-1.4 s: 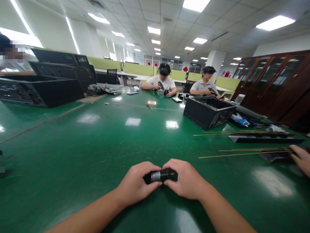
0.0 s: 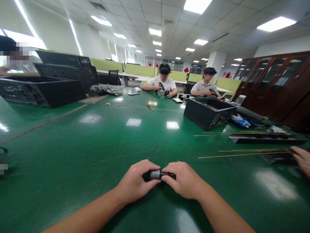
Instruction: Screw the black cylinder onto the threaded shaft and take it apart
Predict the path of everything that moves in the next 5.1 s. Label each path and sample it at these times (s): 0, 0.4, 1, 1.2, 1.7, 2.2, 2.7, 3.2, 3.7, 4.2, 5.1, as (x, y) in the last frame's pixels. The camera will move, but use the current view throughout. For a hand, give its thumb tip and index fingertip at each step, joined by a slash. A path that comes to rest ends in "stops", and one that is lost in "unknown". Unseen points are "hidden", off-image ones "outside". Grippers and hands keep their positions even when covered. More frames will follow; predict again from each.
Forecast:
metal shaft with grey cylindrical base: (155, 175) (155, 175) (155, 175) (155, 175) (154, 174) (154, 173) (154, 172) (154, 171) (152, 169) (152, 168) (121, 146)
black coiled cylinder (spring): (167, 174) (167, 174) (168, 175) (168, 175) (168, 173) (169, 172) (170, 171) (173, 170) (174, 168) (174, 167) (177, 165)
left hand: (158, 180)/(160, 171) (158, 180)/(161, 171) (158, 179)/(160, 170) (158, 180)/(160, 171) (158, 179)/(160, 170) (157, 178)/(159, 169) (156, 176)/(159, 167) (155, 175)/(158, 166) (155, 174)/(157, 165) (154, 173)/(156, 165) (126, 145)/(127, 144)
right hand: (162, 179)/(162, 179) (163, 179)/(162, 180) (164, 178)/(163, 179) (164, 179)/(163, 179) (164, 178)/(163, 178) (166, 177)/(164, 177) (167, 176)/(165, 176) (168, 175)/(166, 174) (169, 173)/(168, 173) (170, 172)/(169, 172) (173, 170)/(171, 169)

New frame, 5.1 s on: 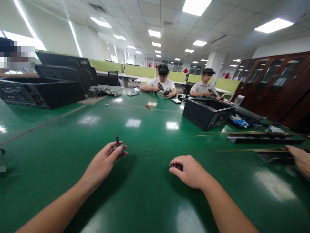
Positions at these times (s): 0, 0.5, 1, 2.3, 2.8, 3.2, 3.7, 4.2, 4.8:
metal shaft with grey cylindrical base: (119, 146) (87, 163) (6, 205) (6, 205) (96, 180) (131, 170) (157, 162) (158, 164) (158, 166)
black coiled cylinder (spring): (175, 166) (172, 169) (160, 179) hidden hidden hidden (165, 160) (168, 164) (168, 166)
right hand: (171, 170)/(169, 169) (168, 173)/(166, 172) (158, 185)/(155, 185) (165, 181)/(159, 170) (164, 185)/(158, 172) (164, 188)/(158, 170) (173, 172)/(167, 154) (169, 168)/(165, 165) (166, 171)/(162, 166)

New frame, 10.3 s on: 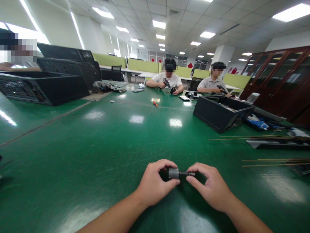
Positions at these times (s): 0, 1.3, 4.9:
metal shaft with grey cylindrical base: (174, 173) (172, 169) outside
left hand: (177, 182)/(177, 170) (177, 176)/(175, 165) unknown
right hand: (188, 178)/(187, 178) (190, 175)/(190, 176) (176, 174)/(170, 171)

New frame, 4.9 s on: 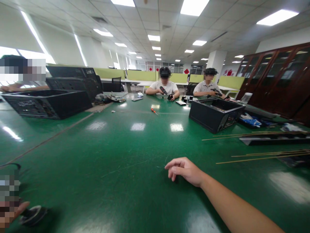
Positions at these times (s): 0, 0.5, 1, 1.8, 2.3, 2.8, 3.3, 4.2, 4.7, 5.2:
metal shaft with grey cylindrical base: (33, 216) (84, 187) (114, 170) (161, 172) stops
black coiled cylinder (spring): hidden hidden (112, 166) (170, 172) (171, 173) (171, 171) (173, 172) stops
right hand: (170, 171)/(165, 170) (170, 173)/(165, 171) (171, 176)/(165, 168) (170, 179)/(166, 173) (168, 177)/(165, 174) (168, 177)/(166, 172) (169, 175)/(167, 176) stops

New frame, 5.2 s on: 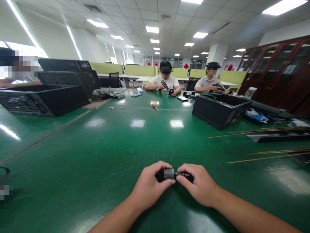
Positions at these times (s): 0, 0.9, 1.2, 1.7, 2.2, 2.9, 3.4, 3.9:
left hand: (172, 181)/(173, 171) (173, 181)/(172, 170) (173, 181)/(172, 170) (172, 179)/(172, 169) (171, 179)/(171, 168) (171, 178)/(170, 168) stops

